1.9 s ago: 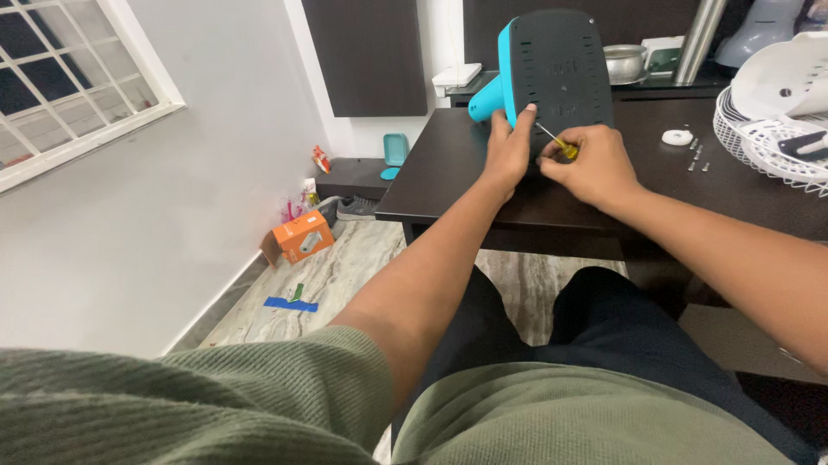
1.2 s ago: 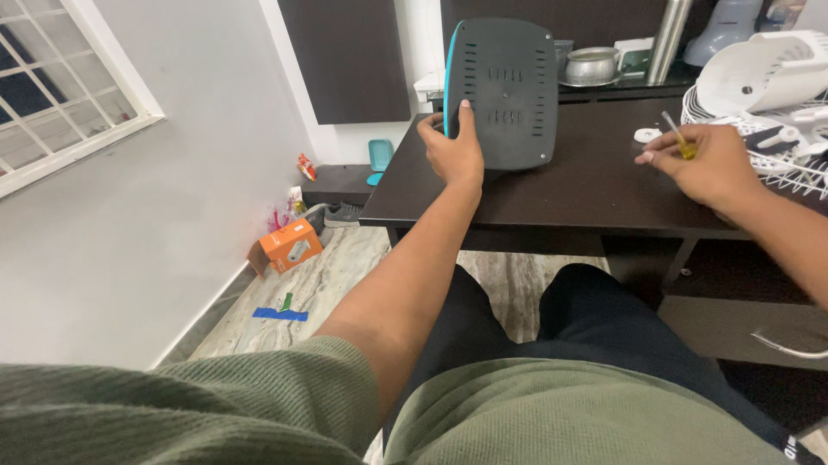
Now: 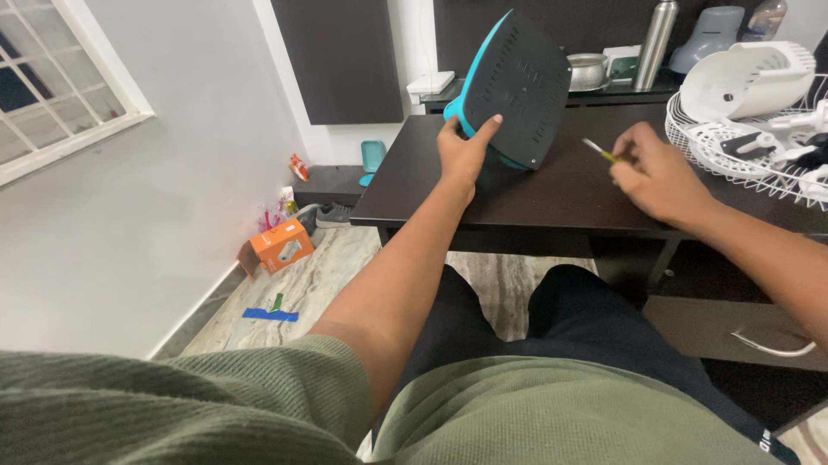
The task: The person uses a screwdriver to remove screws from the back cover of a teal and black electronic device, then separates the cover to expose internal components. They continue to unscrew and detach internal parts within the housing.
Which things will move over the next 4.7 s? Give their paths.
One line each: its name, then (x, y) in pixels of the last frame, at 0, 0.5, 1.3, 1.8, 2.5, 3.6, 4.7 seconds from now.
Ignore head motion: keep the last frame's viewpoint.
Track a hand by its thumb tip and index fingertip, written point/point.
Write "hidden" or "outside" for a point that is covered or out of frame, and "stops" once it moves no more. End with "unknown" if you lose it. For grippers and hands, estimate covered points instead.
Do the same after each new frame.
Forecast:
teal and black fan base: (514, 90) (505, 106) (523, 103) stops
yellow-handled screwdriver: (608, 156) (554, 157) (556, 166) (556, 165) (547, 172) stops
left hand: (497, 119)/(481, 115) (483, 109)/(453, 107) (512, 126)/(502, 123) (515, 129)/(505, 131) (519, 129)/(505, 135) (516, 128)/(504, 132) (512, 127)/(500, 130)
right hand: (617, 170)/(618, 154) (561, 157)/(553, 155) (545, 166)/(540, 163) (546, 165)/(541, 162) (535, 177)/(544, 169) (537, 170)/(550, 174) (533, 176)/(538, 163)

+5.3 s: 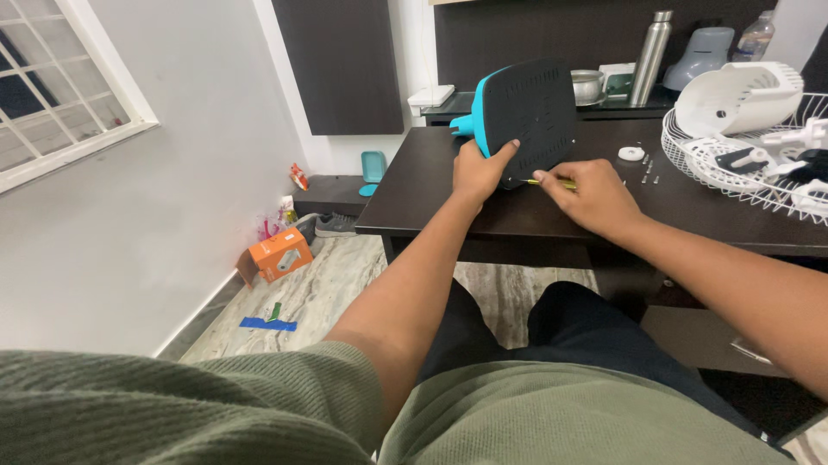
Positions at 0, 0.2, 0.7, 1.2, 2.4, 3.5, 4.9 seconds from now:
yellow-handled screwdriver: (551, 183) (546, 184) (547, 185) (549, 183) (551, 186) (549, 183) (524, 182)
right hand: (538, 179)/(547, 180) (537, 192)/(539, 179) (538, 191)/(537, 179) (541, 192)/(539, 178) (541, 190)/(539, 182) (534, 189)/(539, 184) (520, 189)/(530, 176)

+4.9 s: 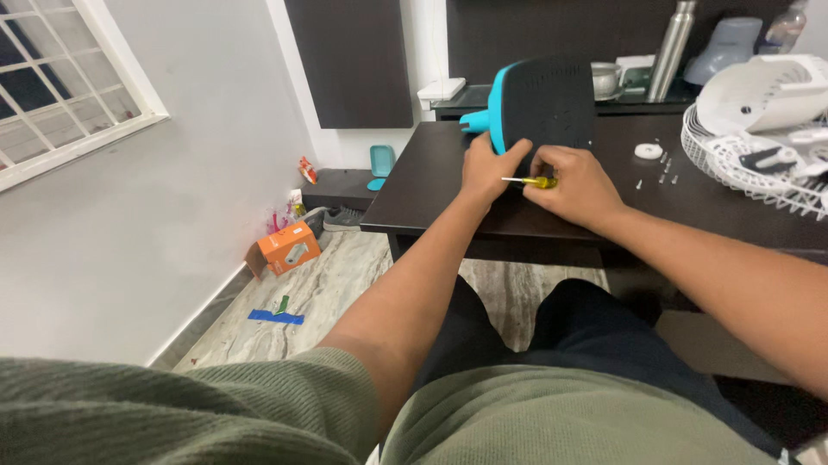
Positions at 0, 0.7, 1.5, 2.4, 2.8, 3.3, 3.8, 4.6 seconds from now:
teal and black fan base: (540, 114) (536, 115) (533, 110) (519, 105) (522, 104) (527, 98) stops
yellow-handled screwdriver: (533, 181) (701, 139) (663, 173) (675, 157) (581, 154) (572, 149) (573, 150) (562, 176)
left hand: (527, 142)/(512, 143) (523, 140)/(502, 134) (512, 127)/(488, 131) (471, 106)/(441, 101) (474, 105)/(438, 99) (508, 127)/(457, 88) (532, 150)/(511, 131) (531, 149)/(500, 123)
right hand: (529, 188)/(540, 175) (673, 149)/(670, 149) (651, 188)/(659, 174) (655, 169)/(662, 157) (568, 160)/(565, 135) (568, 159)/(561, 142) (575, 155)/(564, 152) (567, 178)/(566, 178)

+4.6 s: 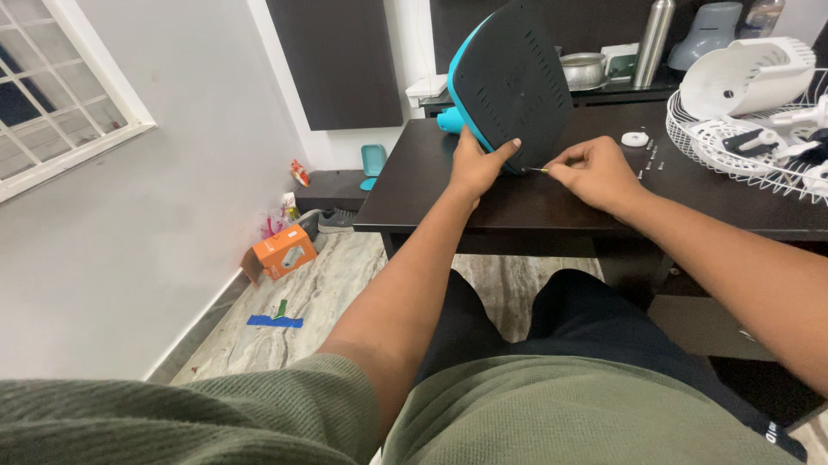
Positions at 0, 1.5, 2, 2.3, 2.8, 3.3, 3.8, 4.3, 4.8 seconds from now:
teal and black fan base: (510, 88) (511, 87) (509, 86) (508, 87) (498, 84) stops

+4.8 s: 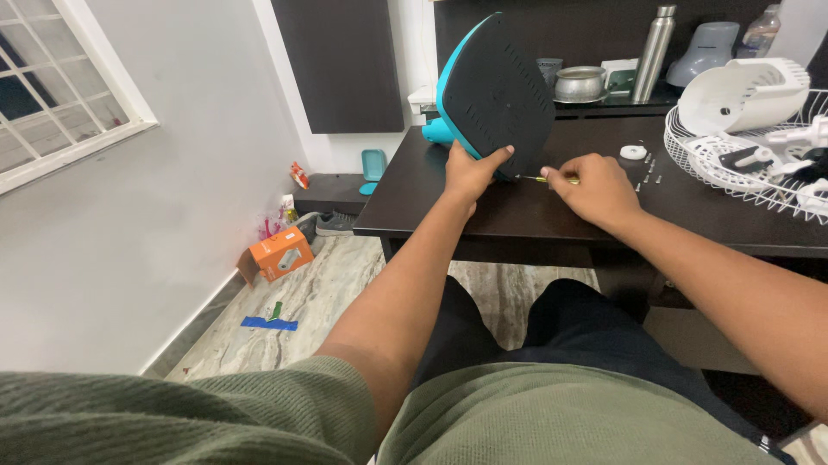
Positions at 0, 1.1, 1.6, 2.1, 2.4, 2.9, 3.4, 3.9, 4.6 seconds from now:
teal and black fan base: (495, 97) (496, 98) (498, 97) (500, 97) (515, 99) (523, 97) (517, 102) stops
yellow-handled screwdriver: (551, 180) (553, 183) (550, 185) (551, 174) (550, 190) (549, 187) (661, 149) (699, 144) (663, 163)
left hand: (511, 149)/(482, 136) (512, 150)/(484, 137) (513, 151)/(483, 137) (516, 150)/(489, 139) (527, 156)/(502, 143) (530, 158)/(510, 143) (527, 157)/(495, 141) stops
right hand: (544, 174)/(558, 180) (542, 183)/(549, 183) (539, 191)/(553, 190) (549, 179)/(559, 180) (535, 198)/(549, 186) (545, 195)/(552, 184) (630, 149)/(631, 146) (674, 165)/(690, 159) (657, 191)/(656, 184)

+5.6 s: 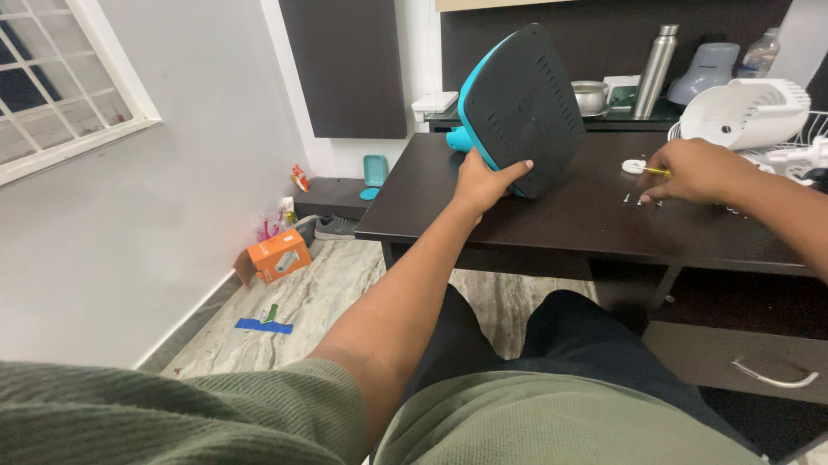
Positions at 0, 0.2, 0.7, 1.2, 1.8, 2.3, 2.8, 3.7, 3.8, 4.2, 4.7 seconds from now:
teal and black fan base: (520, 111) (521, 110) (522, 111) (523, 111) (521, 113) (521, 111) (518, 108) (490, 88) (506, 88) (523, 82) (560, 122)
yellow-handled screwdriver: (653, 171) (647, 171) (649, 175) (655, 161) (663, 156) (666, 176) (699, 144) (613, 133) (603, 132) (629, 66) (624, 56)
left hand: (530, 164)/(500, 146) (529, 165)/(500, 148) (531, 167)/(498, 151) (531, 166)/(500, 150) (530, 167)/(500, 151) (529, 167)/(498, 149) (527, 164)/(496, 135) (506, 134)/(494, 126) (516, 138)/(505, 132) (502, 137)/(461, 142) (530, 95)/(503, 44)
right hand: (646, 205)/(647, 189) (645, 200)/(647, 192) (657, 199)/(657, 195) (651, 187)/(659, 179) (663, 181)/(659, 179) (680, 201)/(675, 198) (675, 167)/(682, 160) (572, 133)/(584, 126) (558, 129)/(568, 133) (568, 95)/(581, 40) (581, 108)/(572, 51)

